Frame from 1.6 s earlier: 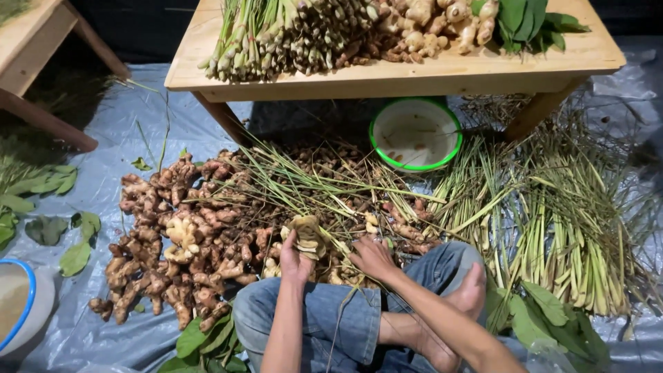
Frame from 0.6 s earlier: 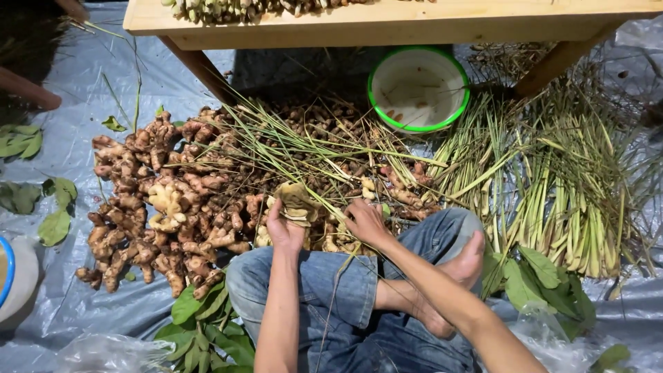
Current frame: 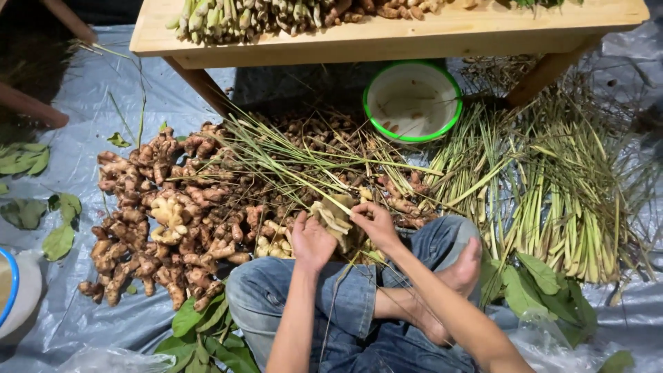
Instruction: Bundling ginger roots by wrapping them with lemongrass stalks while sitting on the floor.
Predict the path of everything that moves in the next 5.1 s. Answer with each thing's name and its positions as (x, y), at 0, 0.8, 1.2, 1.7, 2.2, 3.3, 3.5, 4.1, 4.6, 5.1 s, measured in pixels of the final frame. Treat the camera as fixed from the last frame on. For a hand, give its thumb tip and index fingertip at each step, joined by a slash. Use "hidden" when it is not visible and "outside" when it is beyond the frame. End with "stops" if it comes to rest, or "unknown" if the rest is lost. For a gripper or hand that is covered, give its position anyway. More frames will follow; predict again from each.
yellowish wiping cloth: (331, 217) (340, 209) (302, 194) (253, 182) (243, 190) (347, 207) (347, 207) (379, 218) (390, 227) (371, 201)
lemongrass stalk: (295, 177) (300, 185) (289, 192) (306, 210) (342, 156) (308, 149) (309, 150) (415, 152) (476, 135) (336, 118)
left hand: (303, 209)/(320, 202) (327, 205)/(338, 205) (283, 186)/(295, 185) (233, 175)/(241, 169) (213, 193)/(232, 172) (338, 200)/(346, 204) (339, 201)/(345, 202) (385, 231)/(391, 221) (393, 240)/(398, 237) (391, 217)/(390, 203)
right hand: (351, 214)/(351, 208) (366, 237)/(362, 231) (375, 257)/(371, 251) (411, 260)/(408, 254) (465, 226)/(461, 219) (374, 228)/(372, 214) (374, 234)/(369, 236) (384, 210)/(387, 217) (419, 191)/(420, 205) (392, 219)/(395, 222)

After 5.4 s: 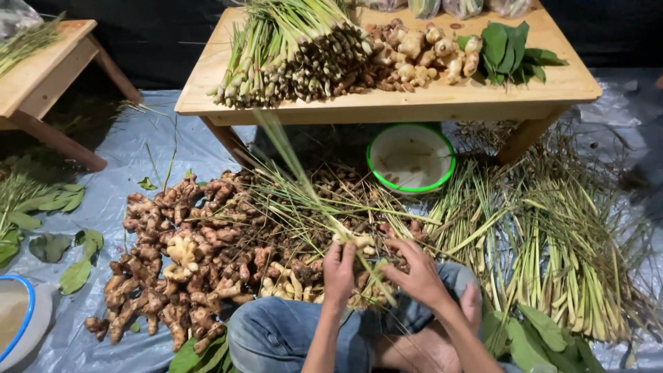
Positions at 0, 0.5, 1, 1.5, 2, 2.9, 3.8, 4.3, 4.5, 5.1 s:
yellowish wiping cloth: (354, 242) (315, 225) (286, 224) (299, 235) (296, 234) (297, 241) (323, 235) (323, 237) (323, 235) (346, 245)
lemongrass stalk: (316, 202) (286, 208) (313, 129) outside hidden hidden hidden hidden hidden hidden
lemongrass stalk: hidden hidden hidden hidden hidden (300, 202) (302, 208) (302, 207) (305, 208) (310, 216)
left hand: (354, 241)/(360, 243) (314, 228)/(322, 235) (296, 224)/(301, 217) (308, 234)/(311, 238) (294, 234)/(301, 237) (293, 235)/(292, 237) (320, 235)/(320, 240) (322, 233)/(322, 237) (327, 234)/(326, 237) (337, 238)/(342, 241)
right hand: (378, 266)/(384, 240) (371, 278)/(365, 259) (359, 198)/(352, 199) (311, 15)/(307, 11) (297, 52)/(297, 42) (337, 231)/(339, 228) (333, 243)/(334, 239) (333, 236)/(330, 229) (335, 239)/(335, 233) (347, 255)/(342, 250)

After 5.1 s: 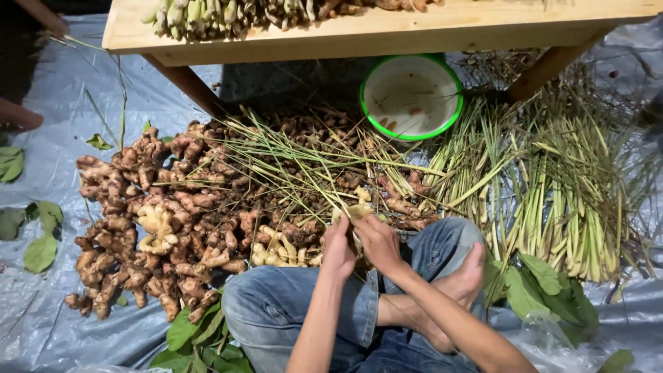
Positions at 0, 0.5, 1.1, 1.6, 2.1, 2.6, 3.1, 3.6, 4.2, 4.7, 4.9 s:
yellowish wiping cloth: (352, 214) (340, 212) (307, 190) (258, 204) (218, 231) (360, 216) (330, 207) (312, 190) (281, 178) (296, 192) (285, 181)
lemongrass stalk: (309, 183) (309, 187) (328, 211) (359, 228) (489, 135) (327, 198) (297, 200) (299, 156) outside outside hidden
left hand: (342, 209)/(347, 209) (323, 201)/(330, 199) (262, 183)/(290, 175) (213, 201)/(242, 208) (180, 243)/(201, 218) (345, 211)/(349, 204) (328, 210)/(326, 203) (297, 191)/(308, 190) (282, 183)/(296, 181) (289, 192)/(298, 183) (273, 185)/(284, 177)
right hand: (354, 227)/(348, 221) (372, 246)/(369, 240) (415, 262)/(410, 258) (479, 245)/(475, 244) (551, 223)/(553, 211) (418, 256)/(415, 249) (400, 244)/(398, 236) (379, 217)/(371, 216) outside outside outside

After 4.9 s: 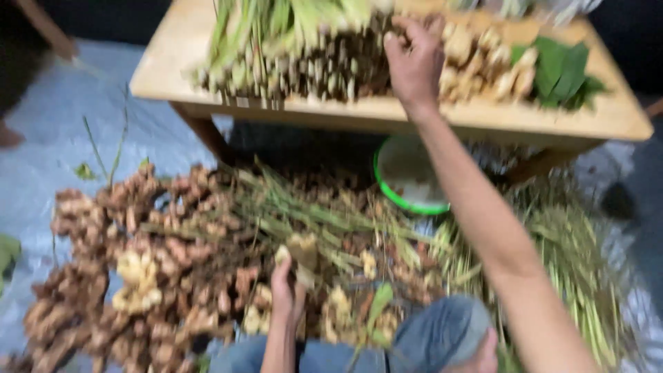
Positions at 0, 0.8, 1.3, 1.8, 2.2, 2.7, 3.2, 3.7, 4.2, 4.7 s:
yellowish wiping cloth: (298, 257) (297, 263) (311, 273) (337, 293) (333, 292) (404, 332) (360, 323) (256, 308) (321, 319) (358, 315)
thin lemongrass stalk: hidden hidden (319, 250) (354, 257) (319, 292) (352, 299) (325, 304) (349, 338) (361, 216) (330, 290)
left hand: (286, 261)/(298, 252) (285, 263)/(289, 259) (293, 267)/(303, 260) (308, 284)/(328, 277) (293, 301)/(309, 284) (363, 334)/(383, 301) (325, 306)/(342, 295) (196, 316)/(218, 283) (289, 308)/(307, 288) (345, 309)/(352, 300)
right hand: (392, 38)/(393, 23) (352, 266)/(350, 259) (371, 246)/(370, 243) (406, 281)/(405, 278) (377, 342)/(373, 337) (403, 343)/(404, 334) (386, 366)/(384, 368) (442, 369)/(439, 362) (441, 337)/(441, 335) (407, 347)/(413, 319)

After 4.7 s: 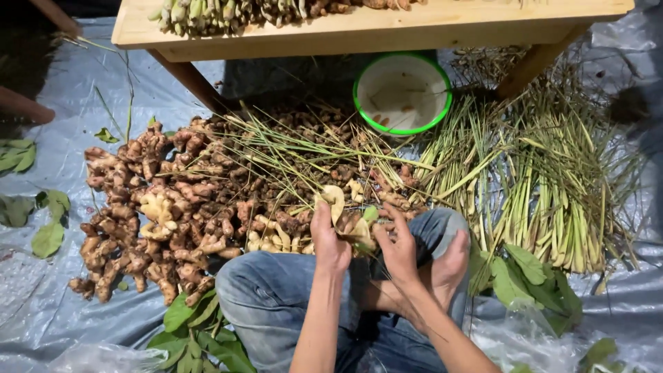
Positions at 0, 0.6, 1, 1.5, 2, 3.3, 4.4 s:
yellowish wiping cloth: (335, 207) (327, 200) (334, 190) (349, 194) (346, 188) outside (212, 104)
thin lemongrass stalk: (306, 184) (272, 167) (275, 145) (266, 130) (268, 121) outside hidden
left hand: (320, 200)/(331, 197) (314, 195)/(329, 197) (320, 190)/(335, 188) (333, 189)/(351, 188) (322, 182)/(342, 180) outside (187, 109)/(195, 94)
right hand: (377, 227)/(383, 205) (377, 232)/(368, 222) (351, 226)/(347, 217) (357, 215)/(352, 211) (354, 204)/(351, 205) (430, 14)/(428, 15) outside

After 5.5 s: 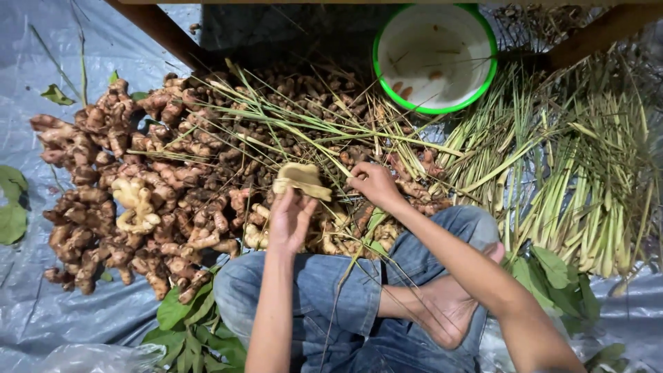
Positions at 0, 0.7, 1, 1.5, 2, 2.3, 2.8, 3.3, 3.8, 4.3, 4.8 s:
yellowish wiping cloth: (301, 181) (322, 192) (329, 194) (330, 207) (346, 208) (347, 209) (340, 211) (341, 211) (338, 210) (334, 208) (343, 213)
lemongrass stalk: (295, 133) (269, 163) (279, 165) (286, 136) (372, 127) (394, 125) (382, 137) (364, 132) (343, 138) (309, 154) (342, 152)
left hand: (289, 180)/(291, 180) (319, 195)/(314, 186) (331, 198)/(328, 190) (329, 202)/(327, 191) (346, 212)/(351, 202) (339, 209)/(339, 200) (345, 208)/(345, 204) (349, 217)/(345, 200) (345, 212)/(341, 198) (341, 206)/(335, 194) (345, 218)/(342, 206)
right hand: (345, 186)/(350, 180) (340, 216)/(338, 211) (345, 220)/(342, 222) (356, 202)/(354, 204) (353, 197)/(355, 194) (362, 188)/(363, 189) (360, 192)/(360, 192) stops

